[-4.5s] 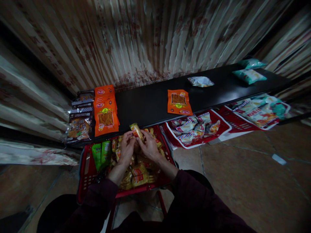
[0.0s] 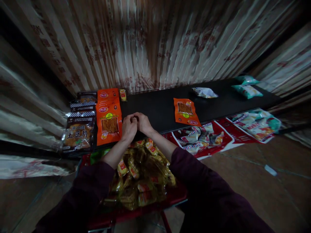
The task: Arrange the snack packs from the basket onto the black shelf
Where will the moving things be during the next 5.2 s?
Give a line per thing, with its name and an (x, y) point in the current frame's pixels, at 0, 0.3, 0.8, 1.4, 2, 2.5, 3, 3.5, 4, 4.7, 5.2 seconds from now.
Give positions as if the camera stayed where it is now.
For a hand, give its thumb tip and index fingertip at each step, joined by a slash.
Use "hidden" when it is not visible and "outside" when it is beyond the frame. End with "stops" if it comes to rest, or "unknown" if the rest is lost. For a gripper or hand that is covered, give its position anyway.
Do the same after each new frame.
left hand: (134, 119)/(135, 116) (134, 137)/(136, 133) (129, 162)/(131, 157) (129, 169)/(127, 160) (132, 168)/(133, 158) (132, 168)/(131, 156) (137, 172)/(133, 159) (131, 165)/(128, 158) (128, 161)/(126, 156) (129, 163)/(124, 160) (132, 166)/(132, 160)
right hand: (134, 119)/(131, 118) (135, 139)/(132, 135) (134, 162)/(130, 159) (134, 167)/(131, 160) (137, 165)/(134, 154) (137, 162)/(137, 150) (139, 159)/(140, 149) (140, 163)/(138, 152) (138, 165)/(136, 165) (135, 166)/(135, 166) (136, 166)/(135, 153)

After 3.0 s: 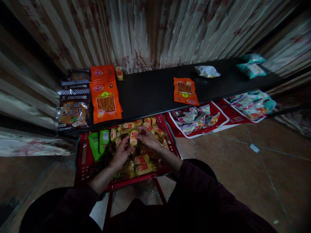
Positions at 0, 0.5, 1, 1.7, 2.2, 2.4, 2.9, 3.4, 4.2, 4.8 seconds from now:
small yellow snack pack with red label: (134, 137) (134, 138) (131, 139) (131, 137) (132, 135) (131, 135) (128, 139) stops
left hand: (135, 147)/(131, 136) (129, 142)/(126, 136) (126, 137)/(124, 134) (127, 139)/(122, 137) (130, 141)/(130, 137) (130, 141)/(129, 136) (131, 141)/(128, 138) (127, 142)/(125, 138) (129, 143)/(129, 139) (131, 143)/(127, 140)
right hand: (136, 136)/(137, 128) (138, 139)/(136, 131) (135, 141)/(134, 142) (133, 141)/(133, 142) (134, 142)/(133, 131) (134, 143)/(132, 132) (131, 151)/(128, 136) (133, 143)/(129, 137) (133, 143)/(130, 137) (132, 144)/(130, 141)

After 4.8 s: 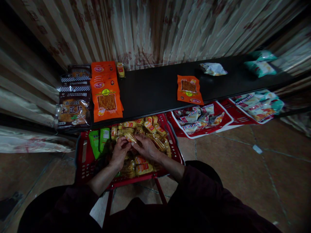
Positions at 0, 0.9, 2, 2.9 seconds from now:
small yellow snack pack with red label: (131, 138) (132, 135) (131, 115) (127, 78)
left hand: (132, 143)/(128, 139) (130, 143)/(127, 135) (129, 124)/(127, 120) (126, 89)/(127, 82)
right hand: (133, 143)/(131, 140) (133, 142)/(130, 137) (133, 122)/(130, 115) (128, 85)/(126, 84)

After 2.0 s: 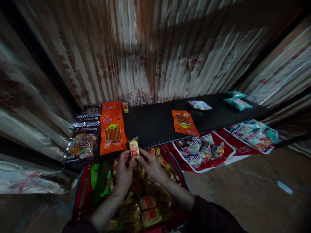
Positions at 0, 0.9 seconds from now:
small yellow snack pack with red label: (134, 148) (131, 116)
left hand: (133, 158)/(131, 153) (129, 125)/(130, 118)
right hand: (137, 156)/(133, 149) (131, 121)/(129, 119)

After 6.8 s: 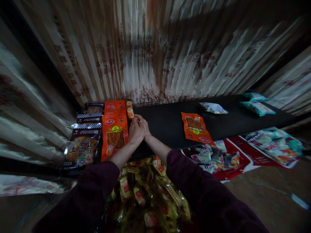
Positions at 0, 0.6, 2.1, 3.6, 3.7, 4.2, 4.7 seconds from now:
small yellow snack pack with red label: hidden hidden (128, 187) (138, 190) (138, 191) (136, 188) (132, 183)
right hand: (136, 120)/(133, 116) (144, 185)/(135, 173) (132, 193)/(128, 183) (141, 176)/(138, 175) (140, 177)/(137, 176) (140, 176)/(136, 173) (137, 196)/(134, 182)

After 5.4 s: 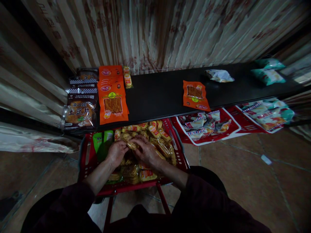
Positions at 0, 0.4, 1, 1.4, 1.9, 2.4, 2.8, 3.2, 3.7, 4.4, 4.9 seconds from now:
small yellow snack pack with red label: (131, 144) (129, 142) (129, 141) (130, 141) (130, 140) (133, 140) (134, 141) (137, 140) (142, 121) (136, 86) (132, 84)
left hand: (126, 144)/(126, 139) (123, 138)/(125, 137) (122, 137)/(125, 136) (124, 137)/(126, 136) (122, 137)/(126, 136) (132, 144)/(131, 140) (135, 145)/(134, 140) (137, 148)/(132, 137) (139, 130)/(137, 120) (136, 96)/(134, 90) (136, 95)/(135, 87)
right hand: (137, 149)/(130, 142) (134, 146)/(132, 139) (136, 147)/(132, 138) (136, 147)/(131, 141) (134, 150)/(131, 139) (137, 145)/(136, 139) (138, 146)/(135, 143) (140, 145)/(137, 141) (144, 128)/(141, 124) (137, 93)/(134, 92) (134, 91)/(133, 89)

